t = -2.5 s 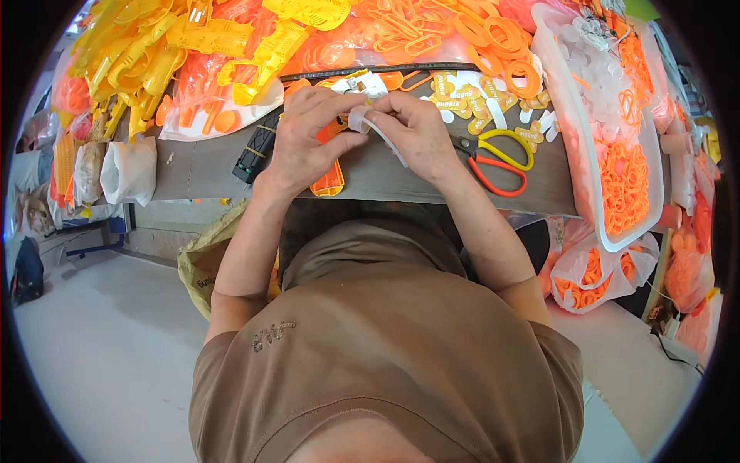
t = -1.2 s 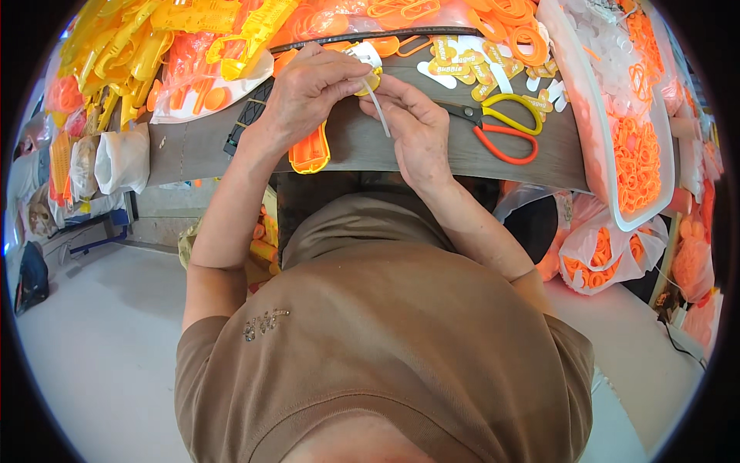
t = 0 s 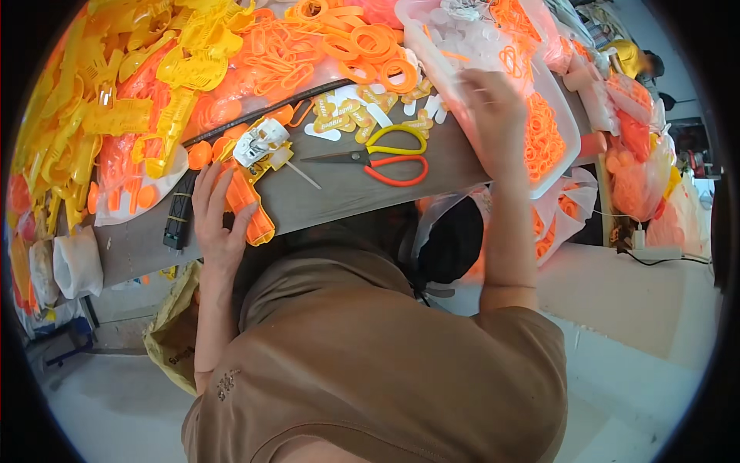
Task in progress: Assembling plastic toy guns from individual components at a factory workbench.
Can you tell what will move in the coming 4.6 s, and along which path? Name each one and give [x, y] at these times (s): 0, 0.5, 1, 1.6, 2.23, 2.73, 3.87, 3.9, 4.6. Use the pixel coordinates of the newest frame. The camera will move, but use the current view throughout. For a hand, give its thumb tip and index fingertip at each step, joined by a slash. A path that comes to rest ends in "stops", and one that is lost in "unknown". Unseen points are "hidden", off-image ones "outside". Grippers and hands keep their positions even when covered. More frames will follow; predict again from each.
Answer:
orange ring trigger: hidden hidden [476, 106] [275, 206] [266, 185] hidden [263, 178] stops
black phone with rubber bands: [180, 215] [180, 215] [180, 215] [180, 215] [180, 215] [180, 215] [163, 182] [165, 173] [186, 137]
left hand: [252, 204]/[230, 171] [251, 198]/[230, 164] [242, 204]/[218, 172] [264, 219]/[254, 193] [252, 199]/[254, 173] [254, 196]/[256, 173] [174, 203]/[170, 182] [173, 191]/[175, 168] [205, 141]/[189, 128]
right hand: [469, 88]/[464, 73] [501, 139]/[502, 130] [482, 118]/[482, 119] [296, 217]/[291, 210] [280, 189]/[281, 179] [281, 184]/[284, 175] [277, 238]/[255, 208] stops

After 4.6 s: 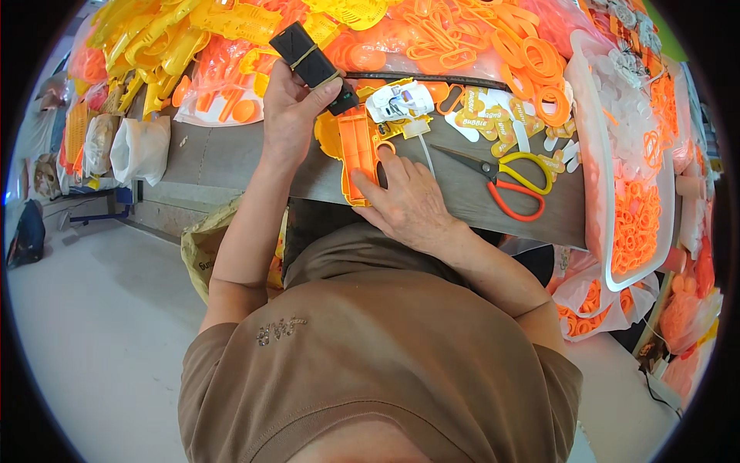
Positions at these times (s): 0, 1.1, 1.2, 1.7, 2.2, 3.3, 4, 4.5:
black phone with rubber bands: [313, 68] [288, 84] [292, 82] [299, 81] [284, 87] [258, 133] [244, 141] [244, 141]
left hand: [334, 81]/[319, 61] [320, 94]/[285, 58] [319, 95]/[288, 56] [333, 95]/[298, 52] [318, 98]/[282, 57] [243, 151]/[242, 126] [290, 98]/[283, 79] [288, 98]/[283, 84]
right hand: [365, 209]/[358, 173] [356, 206]/[354, 173] [359, 205]/[356, 173] [358, 207]/[354, 174] [361, 207]/[354, 175] [354, 204]/[355, 169] [370, 13]/outside outside

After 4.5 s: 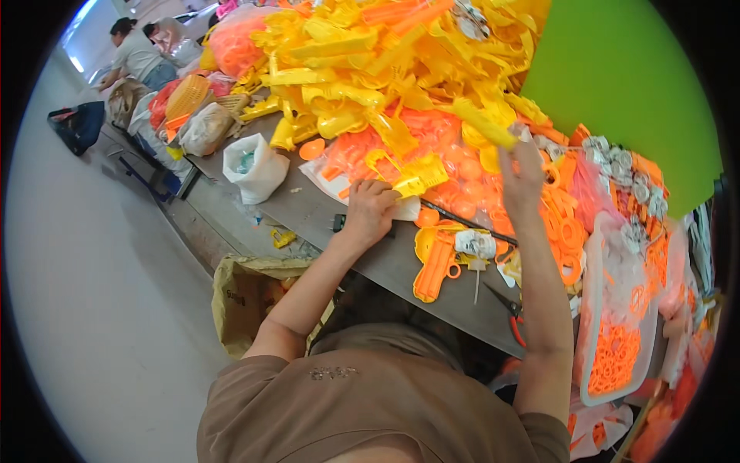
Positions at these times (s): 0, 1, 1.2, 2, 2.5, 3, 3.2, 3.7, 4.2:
toy gun body with orange grip and white motor: [443, 249] [443, 249] [443, 249] [433, 262] [431, 263] [437, 266] [445, 270] [445, 300] [438, 314]
orange ring trigger: [453, 271] [453, 271] [453, 271] [448, 266] [447, 269] [450, 276] [454, 288] hidden hidden
yellow vented gun shell half: [486, 124] [425, 212] [445, 231] [461, 243] [460, 245] [462, 250] [466, 258] [443, 306] [438, 317]
left hand: [395, 207]/[397, 195] [416, 237]/[406, 195] [426, 253]/[426, 210] [442, 261]/[448, 221] [442, 265]/[449, 223] [443, 274]/[457, 226] [442, 285]/[449, 216] [417, 314]/[432, 268] [423, 321]/[426, 275]
right hand: [504, 152]/[508, 150] [500, 270]/[498, 256] [485, 272]/[488, 257] [483, 271]/[486, 252] [472, 262]/[484, 248] [472, 268]/[494, 250] [479, 287]/[509, 256] [460, 337]/[501, 285] [431, 345]/[473, 281]

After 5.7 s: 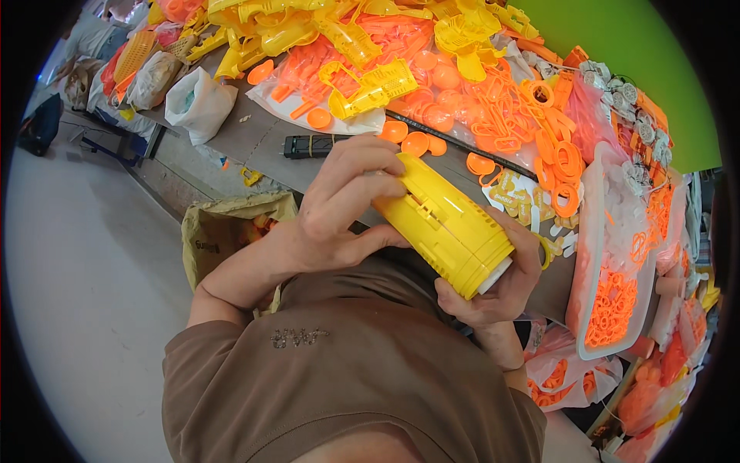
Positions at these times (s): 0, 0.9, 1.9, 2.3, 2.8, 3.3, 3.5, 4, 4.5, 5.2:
toy gun body with orange grip and white motor: [439, 222] [430, 239] [427, 249] [419, 239] [435, 247] [400, 322] [397, 326] [399, 321] [405, 248] [402, 217]
yellow vented gun shell half: [430, 235] [422, 252] [423, 258] [412, 252] [431, 257] [390, 331] [387, 335] [389, 329] [400, 264] [393, 229]
left hand: [402, 238]/[404, 187] [383, 225]/[395, 170] [386, 286]/[426, 189] [338, 189]/[387, 171] [415, 257]/[443, 195] [377, 320]/[418, 286] [375, 326]/[412, 289] [376, 318]/[414, 283] [381, 269]/[405, 205] [390, 235]/[407, 166]
right hand: [432, 285]/[509, 220] [421, 300]/[498, 228] [436, 298]/[489, 232] [423, 301]/[488, 236] [421, 282]/[482, 222] [442, 339]/[426, 310] [430, 326]/[418, 309] [435, 321]/[419, 308] [397, 319]/[437, 204] [396, 225]/[411, 183]

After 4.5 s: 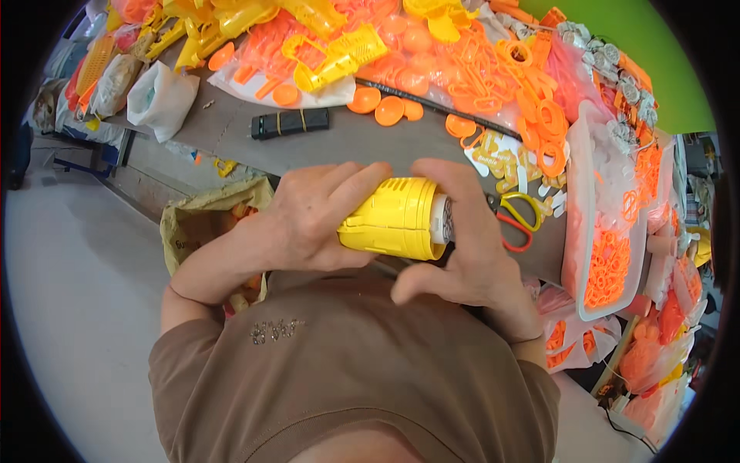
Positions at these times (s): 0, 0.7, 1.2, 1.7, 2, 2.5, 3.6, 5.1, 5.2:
toy gun body with orange grip and white motor: [391, 218] [384, 185] [385, 174] [374, 156] [310, 158] [299, 175] [252, 95] [280, 124] [280, 125]
clear plastic tube with cap: hidden hidden hidden hidden [357, 98] [340, 116] [241, 28] hidden hidden
orange ring trigger: hidden hidden hidden hidden [342, 151] [325, 162] hidden [303, 95] [303, 97]
yellow vented gun shell half: [387, 235] [376, 198] [372, 186] [372, 158] [290, 145] [273, 164] [235, 106] [260, 113] [260, 110]
orange grip end cap: [390, 111] [390, 111] [390, 111] [390, 111] [390, 111] [390, 111] [390, 111] [393, 123] [395, 126]
left hand: [367, 243]/[386, 171] [373, 206]/[385, 130] [383, 198]/[390, 122] [397, 190]/[382, 90] [297, 156]/[307, 98] [262, 177]/[290, 116] [189, 105]/[230, 61] [252, 113]/[264, 83] [250, 114]/[266, 80]
right hand: [391, 295]/[421, 166] [379, 194]/[390, 146] [374, 186]/[386, 135] [350, 157]/[359, 112] [422, 175]/[459, 79] [379, 208]/[378, 164] [282, 203]/[316, 115] [398, 133]/[386, 114] [398, 135]/[386, 115]

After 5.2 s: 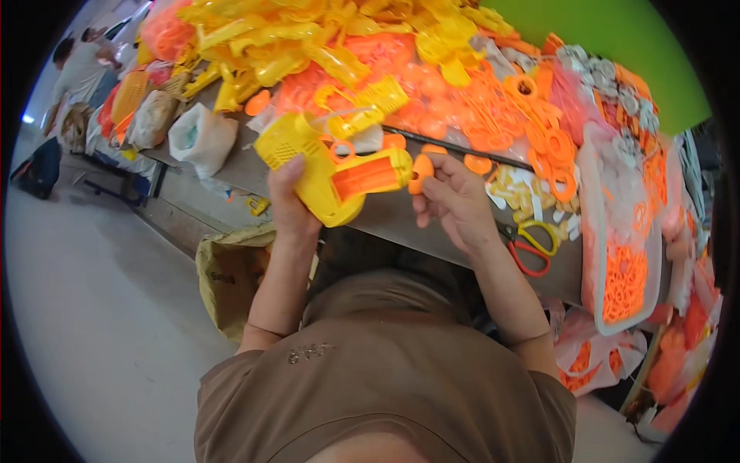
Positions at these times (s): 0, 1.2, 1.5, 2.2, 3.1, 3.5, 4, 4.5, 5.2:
toy gun body with orange grip and white motor: [321, 174] [350, 212] [372, 214] [365, 245] [353, 241] [361, 238] [373, 234] [380, 233] [379, 224]
clear plastic tube with cap: hidden [374, 157] [411, 169] [409, 206] [394, 209] [402, 209] [413, 202] [423, 204] [419, 197]
orange ring trigger: [341, 149] [370, 200] [395, 205] [387, 243] [377, 241] [384, 240] [391, 234] [402, 235] [400, 226]
yellow vented gun shell half: [304, 160] [334, 199] [355, 199] [353, 235] [342, 230] [352, 227] [363, 221] [373, 221] [369, 213]
orange grip end cap: [421, 174] [419, 232] [440, 240] [425, 276] [418, 271] [424, 272] [430, 272] [441, 273] [437, 260]
left hand: [296, 163]/[307, 133] [330, 195]/[346, 173] [359, 198]/[370, 169] [350, 226]/[366, 203] [338, 226]/[351, 193] [345, 223]/[360, 190] [355, 207]/[370, 186] [364, 211]/[380, 185] [362, 205]/[378, 179]
right hand: [424, 182]/[413, 164] [452, 230]/[447, 208] [493, 194]/[492, 183] [480, 196]/[485, 188] [425, 180]/[428, 149] [440, 189]/[443, 160] [486, 236]/[492, 216] [483, 233]/[490, 214] [477, 128]/[494, 106]

